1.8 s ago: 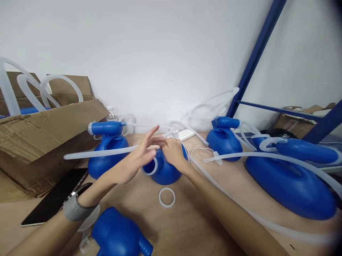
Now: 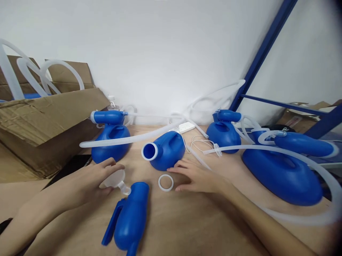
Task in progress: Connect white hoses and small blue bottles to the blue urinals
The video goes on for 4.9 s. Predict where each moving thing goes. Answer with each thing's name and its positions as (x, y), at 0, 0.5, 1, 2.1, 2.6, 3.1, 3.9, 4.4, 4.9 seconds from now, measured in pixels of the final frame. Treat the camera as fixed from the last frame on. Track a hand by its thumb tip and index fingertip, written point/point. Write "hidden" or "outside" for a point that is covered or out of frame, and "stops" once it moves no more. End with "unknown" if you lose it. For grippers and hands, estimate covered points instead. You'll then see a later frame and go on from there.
small blue bottle with handle: (131, 217) (131, 217) (144, 205) (159, 182) (149, 185) (147, 180) (143, 178) (162, 188) (169, 181)
white plastic ring: (166, 183) (164, 180) (158, 186) (176, 177) (168, 178) (167, 177) (158, 163) (156, 164) (161, 159)
translucent cap with strap: (114, 178) (125, 170) (128, 168) (128, 168) (128, 168) (128, 168) (128, 168) (133, 170) (137, 169)
left hand: (109, 184)/(124, 170) (125, 173)/(130, 162) (136, 224)/(150, 182) (150, 192)/(155, 175) (153, 195)/(151, 172) (146, 190)/(153, 171) (144, 191)/(143, 164) (138, 171)/(139, 162) (142, 173)/(144, 178)
right hand: (176, 190)/(168, 173) (167, 183)/(170, 187) (159, 190)/(161, 189) (179, 177)/(169, 167) (169, 176)/(157, 168) (167, 176)/(154, 168) (158, 193)/(157, 169) (170, 167)/(170, 173) (173, 160)/(171, 164)

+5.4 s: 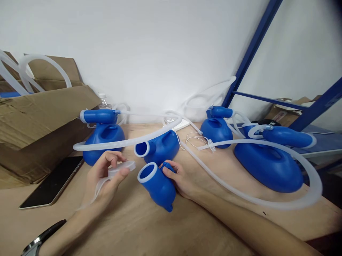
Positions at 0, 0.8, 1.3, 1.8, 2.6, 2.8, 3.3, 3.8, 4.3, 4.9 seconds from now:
small blue bottle with handle: (159, 187) (169, 180) (168, 179) (168, 185) (155, 179) (156, 179) (157, 182) (160, 182) (166, 171) (161, 176)
translucent cap with strap: (122, 169) (157, 168) (159, 164) (166, 164) (157, 154) (158, 156) (160, 160) (164, 166) (162, 169) (160, 165)
left hand: (129, 166)/(118, 169) (165, 171)/(150, 155) (162, 182)/(165, 150) (172, 169)/(169, 146) (165, 162)/(172, 158) (168, 165)/(166, 166) (164, 161)/(161, 164) (170, 164)/(164, 168) (167, 167)/(172, 161) (162, 176)/(171, 154)
right hand: (162, 167)/(163, 170) (169, 170)/(166, 167) (172, 163)/(168, 163) unknown

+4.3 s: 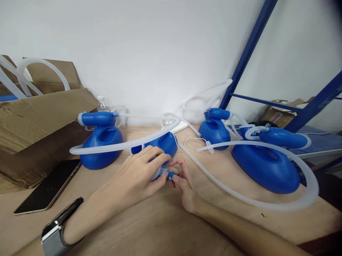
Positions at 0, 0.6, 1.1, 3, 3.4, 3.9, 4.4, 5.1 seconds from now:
small blue bottle with handle: (164, 173) (159, 178) (165, 189) (142, 194) (145, 186) (145, 186) (145, 185) (133, 161)
translucent cap with strap: (159, 171) (158, 167) (162, 165) (129, 170) (131, 167) (132, 167) (130, 169) (107, 168)
long white corrugated hose: (235, 194) (235, 194) (235, 194) (213, 178) (223, 181) (222, 186) (220, 196) (199, 211)
left hand: (164, 169)/(169, 164) (159, 179)/(169, 156) (167, 178)/(163, 160) (133, 166)/(135, 175) (135, 164)/(139, 171) (137, 165)/(139, 172) (136, 164)/(139, 173) (115, 159)/(115, 156)
right hand: (171, 172)/(170, 168) (178, 161)/(171, 165) (172, 160)/(171, 167) (177, 144)/(178, 143) (189, 143)/(186, 138) (196, 133)/(198, 132) (192, 133)/(191, 128) (162, 139)/(165, 139)

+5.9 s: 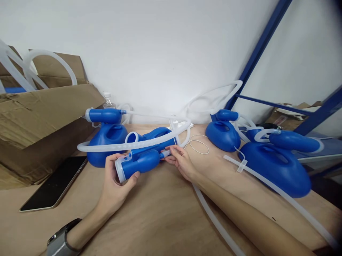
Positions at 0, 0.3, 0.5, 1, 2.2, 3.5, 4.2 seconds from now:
small blue bottle with handle: (141, 163) (142, 163) (141, 166) (142, 171) hidden (142, 166) (137, 162)
translucent cap with strap: (120, 171) (122, 173) (121, 175) (121, 183) hidden (121, 176) (114, 171)
left hand: (139, 169)/(124, 159) (142, 170)/(125, 162) (143, 173)/(127, 161) (144, 179)/(126, 169) unknown
right hand: (169, 147)/(167, 150) (169, 147)/(168, 152) (166, 152)/(166, 153) (167, 155)/(166, 157) (163, 163)/(161, 157) (169, 151)/(165, 141) (166, 155)/(174, 156)

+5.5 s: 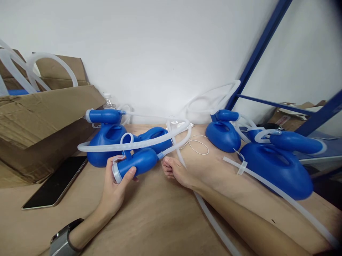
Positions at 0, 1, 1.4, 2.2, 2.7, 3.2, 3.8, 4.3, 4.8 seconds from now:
small blue bottle with handle: (138, 163) (140, 163) (139, 163) (139, 163) (139, 162) (139, 163) (146, 167) (149, 168) (161, 163)
translucent cap with strap: (116, 173) (118, 173) (118, 173) (119, 173) (119, 173) (119, 173) (130, 177) (134, 176) (148, 168)
long white corrugated hose: (208, 214) (207, 217) (208, 218) (205, 218) (204, 217) (204, 218) (209, 216) (215, 222) (226, 233)
left hand: (134, 167)/(123, 159) (137, 167)/(125, 160) (136, 166)/(126, 160) (138, 167)/(126, 159) (138, 165)/(126, 159) (137, 167)/(126, 159) (144, 173)/(136, 162) (147, 174)/(139, 160) (154, 162)/(154, 150)
right hand: (162, 158)/(169, 167) (161, 159)/(167, 168) (161, 161)/(167, 169) (160, 159)/(165, 168) (160, 158)/(164, 169) (160, 159)/(163, 169) (174, 171)/(175, 173) unknown

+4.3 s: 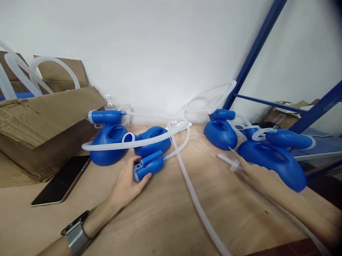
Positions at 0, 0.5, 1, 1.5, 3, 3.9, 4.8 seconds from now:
blue urinal jug: (153, 139) (153, 139) (153, 139) (144, 150) (148, 146) (158, 150) (164, 152)
small blue bottle with handle: (150, 166) (162, 161) (156, 166) stops
translucent cap with strap: (136, 174) (150, 165) (145, 170) stops
long white corrugated hose: (213, 213) (221, 220) (191, 205) (171, 199) (145, 195) (137, 208) (141, 208)
left hand: (148, 172)/(141, 159) (155, 160)/(155, 149) (126, 110)/(124, 118) (130, 138)/(130, 132) (133, 135)/(139, 129) (144, 146)/(147, 130) (144, 153)/(154, 136)

